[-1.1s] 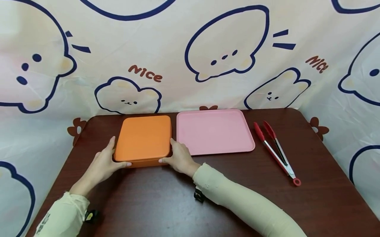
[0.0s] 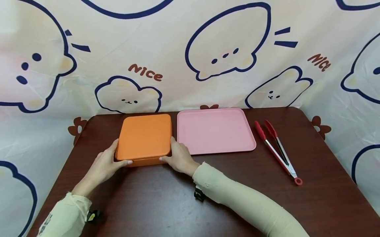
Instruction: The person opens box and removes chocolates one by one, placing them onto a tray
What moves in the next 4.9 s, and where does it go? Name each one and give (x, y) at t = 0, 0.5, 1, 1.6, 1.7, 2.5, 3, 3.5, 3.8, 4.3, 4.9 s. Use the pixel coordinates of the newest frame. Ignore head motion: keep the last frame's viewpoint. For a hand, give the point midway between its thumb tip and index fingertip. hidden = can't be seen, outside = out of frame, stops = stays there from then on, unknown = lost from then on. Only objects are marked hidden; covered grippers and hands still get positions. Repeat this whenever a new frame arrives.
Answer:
left hand: (122, 149) (123, 150) (123, 151) (122, 151) (121, 150) (123, 148) (123, 147) (122, 145) (122, 144) (122, 143) (120, 137)
right hand: (161, 147) (162, 146) (161, 147) (162, 146) (162, 145) (162, 144) (161, 143) (161, 141) (161, 140) (162, 142) (162, 136)

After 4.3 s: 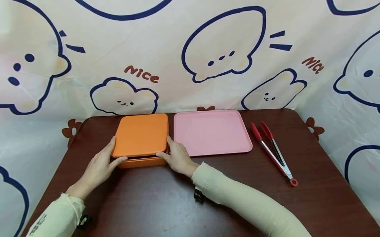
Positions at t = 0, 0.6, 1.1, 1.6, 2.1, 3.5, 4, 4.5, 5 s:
orange square box lid: (140, 135) (139, 132) (141, 127) (142, 127) (144, 137) (171, 165) (175, 177) (185, 186) (192, 189)
left hand: (117, 146) (116, 139) (117, 136) (115, 139) (114, 141) (138, 168) (145, 176) (156, 188) (161, 193)
right hand: (159, 144) (159, 138) (161, 135) (163, 135) (166, 143) (196, 165) (200, 177) (209, 183) (215, 184)

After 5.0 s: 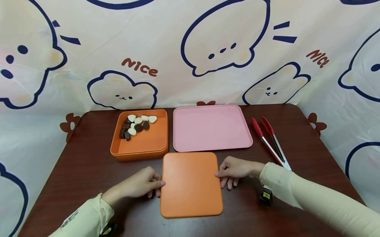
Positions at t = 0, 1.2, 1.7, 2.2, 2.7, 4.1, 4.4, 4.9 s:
red-tipped metal tongs: (274, 147) (274, 147) (274, 147) (274, 147) (273, 145) (271, 134) (261, 131) (235, 127)
left hand: (159, 188) (158, 180) (148, 157) (120, 128) (113, 123) stops
right hand: (214, 180) (215, 172) (222, 161) (242, 142) (264, 139) (268, 138) (257, 136) (234, 132)

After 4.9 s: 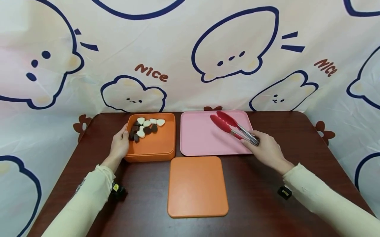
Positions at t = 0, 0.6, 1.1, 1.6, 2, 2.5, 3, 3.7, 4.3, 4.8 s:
red-tipped metal tongs: (243, 133) (216, 133) (194, 130) (180, 125) (173, 123) (171, 123) (177, 123) (190, 123) (208, 122) (207, 126)
white heart-shaped chocolate: (161, 122) (161, 122) (161, 122) (161, 122) (161, 122) (160, 122) (156, 119) (159, 112) (183, 111) (184, 118)
right hand: (241, 137) (213, 136) (193, 132) (181, 124) (175, 123) (175, 124) (177, 125) (188, 128) (204, 129) (205, 131)

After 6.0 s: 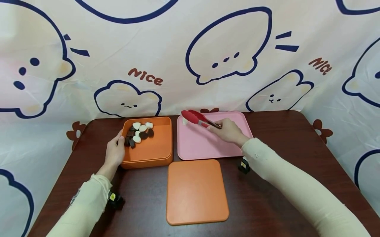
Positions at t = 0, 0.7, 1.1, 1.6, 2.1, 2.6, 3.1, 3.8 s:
red-tipped metal tongs: (209, 123) (198, 125) (189, 130) (176, 133) (172, 137) (170, 131) (168, 127) (165, 127)
right hand: (205, 129) (193, 128) (186, 136) (174, 139) (172, 142) (168, 137) (168, 132) (167, 131)

